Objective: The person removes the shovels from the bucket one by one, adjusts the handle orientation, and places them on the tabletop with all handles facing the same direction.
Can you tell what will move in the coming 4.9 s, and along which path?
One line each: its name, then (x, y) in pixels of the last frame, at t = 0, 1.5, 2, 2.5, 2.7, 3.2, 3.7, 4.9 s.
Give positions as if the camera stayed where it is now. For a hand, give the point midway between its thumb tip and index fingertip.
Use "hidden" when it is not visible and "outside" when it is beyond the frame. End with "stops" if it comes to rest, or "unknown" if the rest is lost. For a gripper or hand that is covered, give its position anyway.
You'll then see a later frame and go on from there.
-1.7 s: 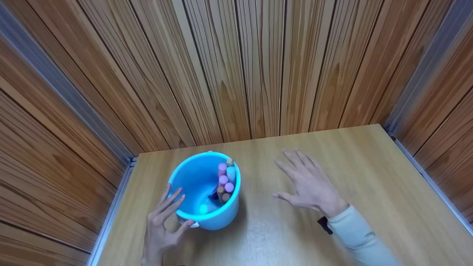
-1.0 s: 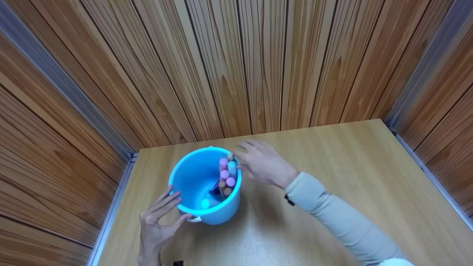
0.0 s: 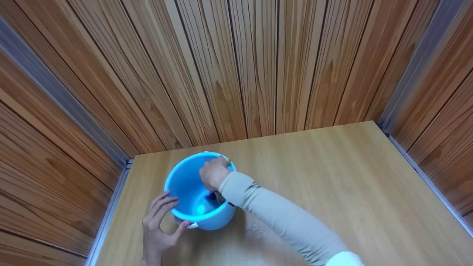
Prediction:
pointed purple shovel with pink handle: hidden (198, 182) (206, 168) (228, 160) (237, 158) (248, 169) (255, 182) (250, 201)
right hand: (214, 182) (215, 187) (215, 171) (237, 166) (247, 167) (257, 175) (261, 189) (252, 208)

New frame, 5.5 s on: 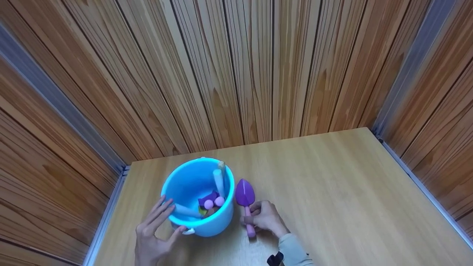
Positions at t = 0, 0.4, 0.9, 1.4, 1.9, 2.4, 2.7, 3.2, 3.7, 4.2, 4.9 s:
pointed purple shovel with pink handle: (247, 207) (247, 209) (247, 209) (247, 224) stops
square purple shovel with pink handle: (208, 203) (208, 203) (208, 203) (208, 203) (208, 203) hidden hidden hidden hidden (195, 193) (200, 183)
right hand: (249, 216) (249, 217) (251, 208) (240, 171) (198, 177) (199, 202) (202, 210) (200, 209) (200, 208) (203, 203) (209, 191)

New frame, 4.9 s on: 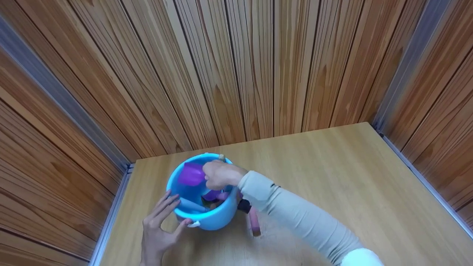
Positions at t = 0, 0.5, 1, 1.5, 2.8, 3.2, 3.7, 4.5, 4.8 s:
square purple shovel with pink handle: (204, 177) (216, 163) (240, 159) (258, 166) (271, 195) (271, 198) stops
right hand: (213, 184) (221, 166) (248, 164) (262, 174) (274, 202) stops

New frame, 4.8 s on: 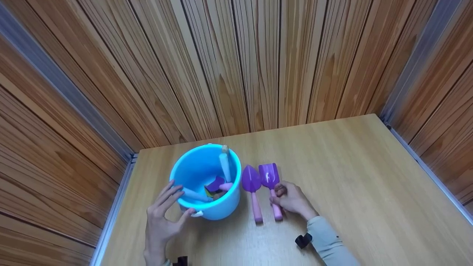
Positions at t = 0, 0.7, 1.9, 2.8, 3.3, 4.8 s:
purple scoop shovel with pink handle: (222, 186) (222, 186) hidden hidden (203, 183) (234, 157)
right hand: (276, 195) (255, 161) (211, 196) (210, 196) (209, 190) (245, 163)

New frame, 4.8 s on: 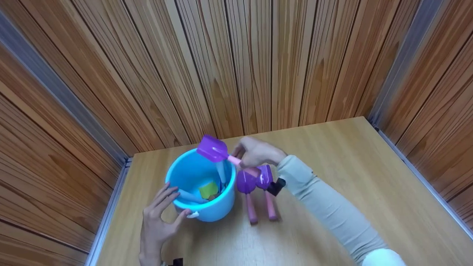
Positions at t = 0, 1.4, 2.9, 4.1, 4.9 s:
purple scoop shovel with pink handle: (228, 157) (271, 162) (285, 183) stops
right hand: (239, 163) (276, 171) (290, 189) (290, 190) (294, 193)

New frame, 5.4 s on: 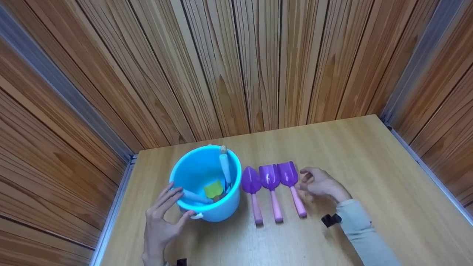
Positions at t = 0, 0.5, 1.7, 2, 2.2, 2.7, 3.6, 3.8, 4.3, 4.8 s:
dark blue shovel with wooden handle: (226, 157) (226, 157) (226, 157) (223, 157) (222, 158) (222, 160) (230, 155) (239, 152) (266, 151) (281, 166)
right hand: (301, 179) (255, 152) (223, 182) (221, 183) (224, 182) (223, 177) (234, 162) (248, 155) (272, 156) (285, 174)

